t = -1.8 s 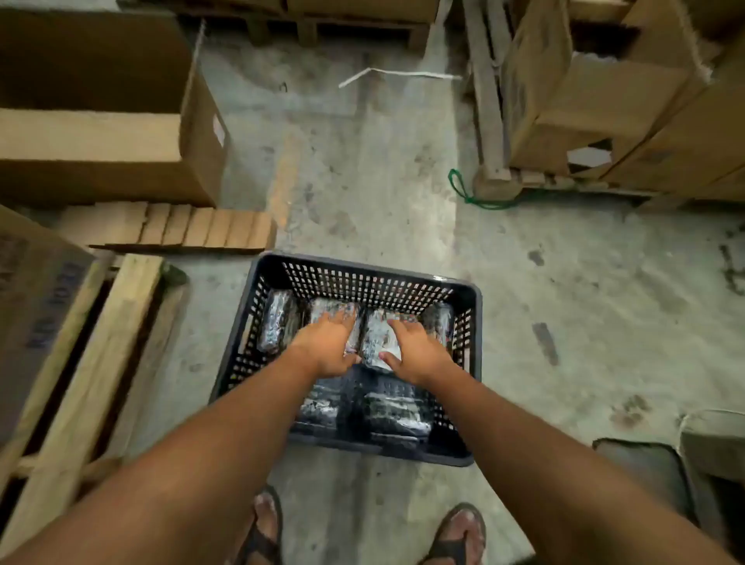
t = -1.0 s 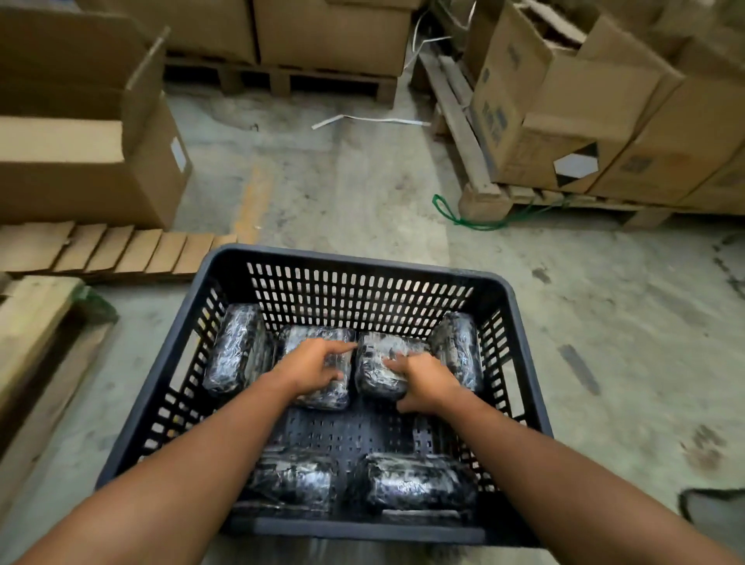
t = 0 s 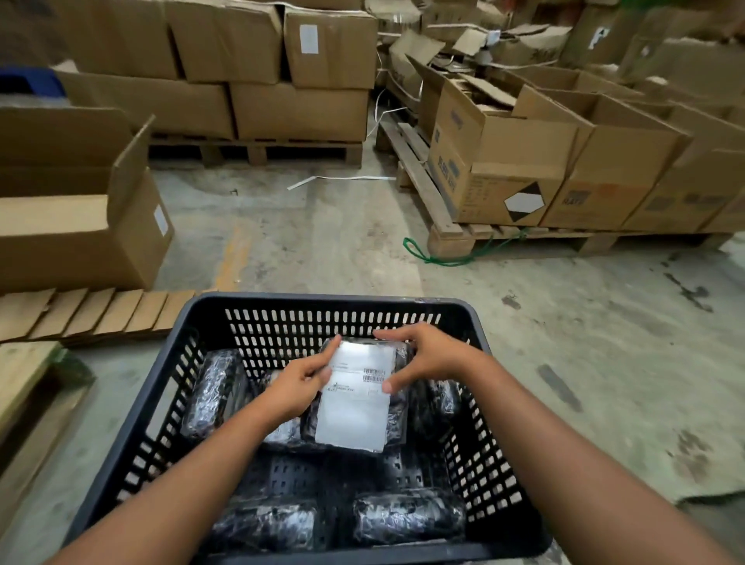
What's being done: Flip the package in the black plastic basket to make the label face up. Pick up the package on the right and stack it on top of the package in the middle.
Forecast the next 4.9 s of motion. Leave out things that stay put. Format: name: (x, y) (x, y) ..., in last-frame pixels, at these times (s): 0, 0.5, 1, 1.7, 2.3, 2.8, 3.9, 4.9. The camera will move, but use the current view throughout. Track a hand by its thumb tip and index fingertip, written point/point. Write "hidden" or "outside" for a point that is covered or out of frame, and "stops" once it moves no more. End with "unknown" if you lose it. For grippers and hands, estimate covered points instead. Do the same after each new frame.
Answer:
black wrapped package with white label: (359, 396) (372, 404) (373, 414) (376, 451) stops
black wrapped package with white label: (440, 402) (440, 402) (440, 402) (415, 381) (420, 368) (373, 350) (380, 396) (378, 434)
black wrapped package with white label: (407, 516) (407, 516) (407, 516) (407, 516) (407, 516) (407, 516) (407, 516) (399, 490)
left hand: (334, 368)/(343, 336) (353, 397)/(353, 354) (349, 418)/(353, 379) (362, 433)/(366, 381) (428, 420)/(408, 334) (357, 355)/(340, 291) (378, 432)/(356, 363) (364, 534)/(375, 465)
right hand: (384, 391)/(376, 338) (385, 441)/(388, 358) (387, 449)/(385, 390) (394, 387)/(418, 341) (416, 334)/(428, 313) (407, 319)/(419, 316) (396, 438)/(395, 359) (425, 491)/(410, 460)

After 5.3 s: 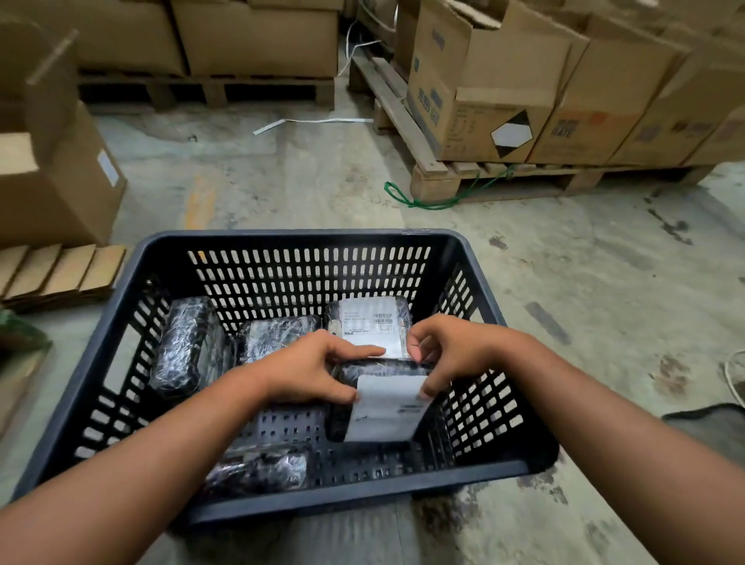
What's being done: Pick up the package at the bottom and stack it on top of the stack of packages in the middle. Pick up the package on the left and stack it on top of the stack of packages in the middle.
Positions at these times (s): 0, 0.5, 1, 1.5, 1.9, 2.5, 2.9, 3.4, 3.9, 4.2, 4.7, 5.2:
black wrapped package with white label: (382, 402) (361, 310) (379, 298) (374, 316) stops
black wrapped package with white label: (277, 341) (277, 341) (277, 341) (277, 341) (277, 341) (277, 341) (277, 341) (235, 352) (237, 332) (234, 342) (258, 359) (256, 350)
left hand: (358, 398)/(385, 351) (315, 286)/(333, 248) (348, 357)/(342, 247) (351, 361)/(335, 276) (355, 361)/(336, 286) (239, 363)/(239, 288) (207, 386)/(217, 315) (206, 387)/(211, 293) (234, 317)/(241, 260) (228, 319)/(239, 283) (252, 361)/(252, 336) (246, 382)/(256, 357)
right hand: (423, 399)/(421, 363) (387, 302)/(381, 263) (405, 283)/(398, 255) (386, 305)/(386, 267) (380, 318)/(385, 273) (274, 333)/(259, 300) (284, 417)/(250, 354) (272, 373)/(257, 352) (280, 311)/(271, 264) (287, 326)/(271, 288) (295, 342)/(283, 326) (307, 387)/(288, 343)

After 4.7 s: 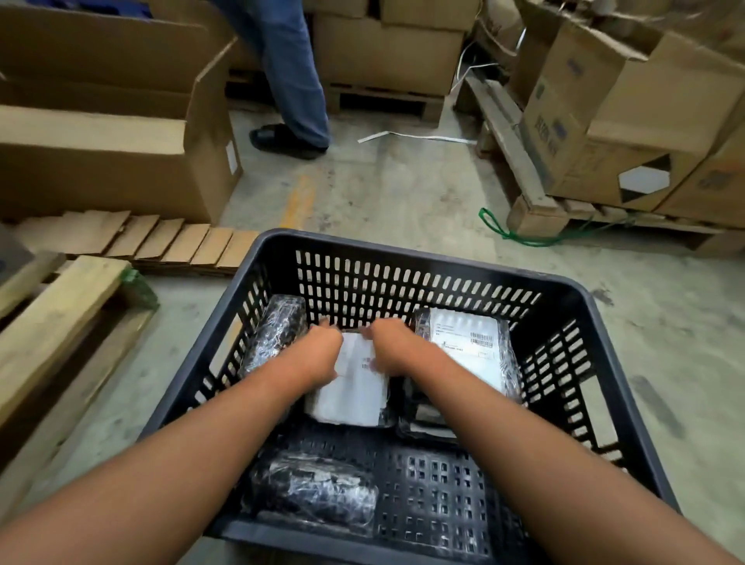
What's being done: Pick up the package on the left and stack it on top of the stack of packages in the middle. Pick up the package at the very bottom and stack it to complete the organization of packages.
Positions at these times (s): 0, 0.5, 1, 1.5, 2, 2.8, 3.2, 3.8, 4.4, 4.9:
black wrapped package with white label: (353, 380) (355, 372) (314, 398) stops
black wrapped package with white label: (275, 335) (275, 335) (278, 358) (294, 359) (339, 339) (351, 356) (355, 359) (358, 361) stops
black wrapped package with white label: (312, 493) (312, 493) (312, 493) (312, 493) (312, 493) (312, 493) (312, 493) (312, 493) (321, 491) (322, 455)
left hand: (330, 370)/(333, 343) (320, 389)/(332, 365) (282, 305)/(305, 297) (293, 304)/(317, 300) (311, 268)/(329, 252) (328, 348)/(324, 294) (340, 344)/(331, 299) (341, 361)/(333, 316) (278, 509)/(315, 461) (282, 447)/(336, 411)
right hand: (374, 361)/(364, 340) (375, 409)/(363, 357) (302, 376)/(297, 355) (285, 394)/(280, 346) (379, 328)/(364, 286) (355, 388)/(397, 285) (365, 378)/(387, 305) (368, 416)/(364, 342) (355, 515)/(349, 478) (377, 433)/(365, 410)

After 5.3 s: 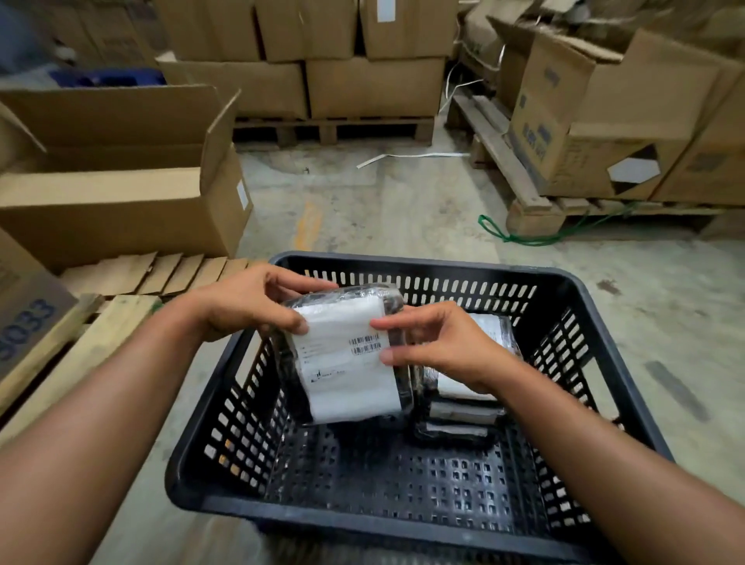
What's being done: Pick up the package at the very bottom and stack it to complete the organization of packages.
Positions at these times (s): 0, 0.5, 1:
black wrapped package with white label: (345, 355) (373, 322) (371, 349)
left hand: (306, 333)/(335, 290) (354, 385)/(343, 269) (352, 392)/(340, 303)
right hand: (381, 360)/(372, 321) (402, 308)/(397, 279) (377, 356)/(389, 307)

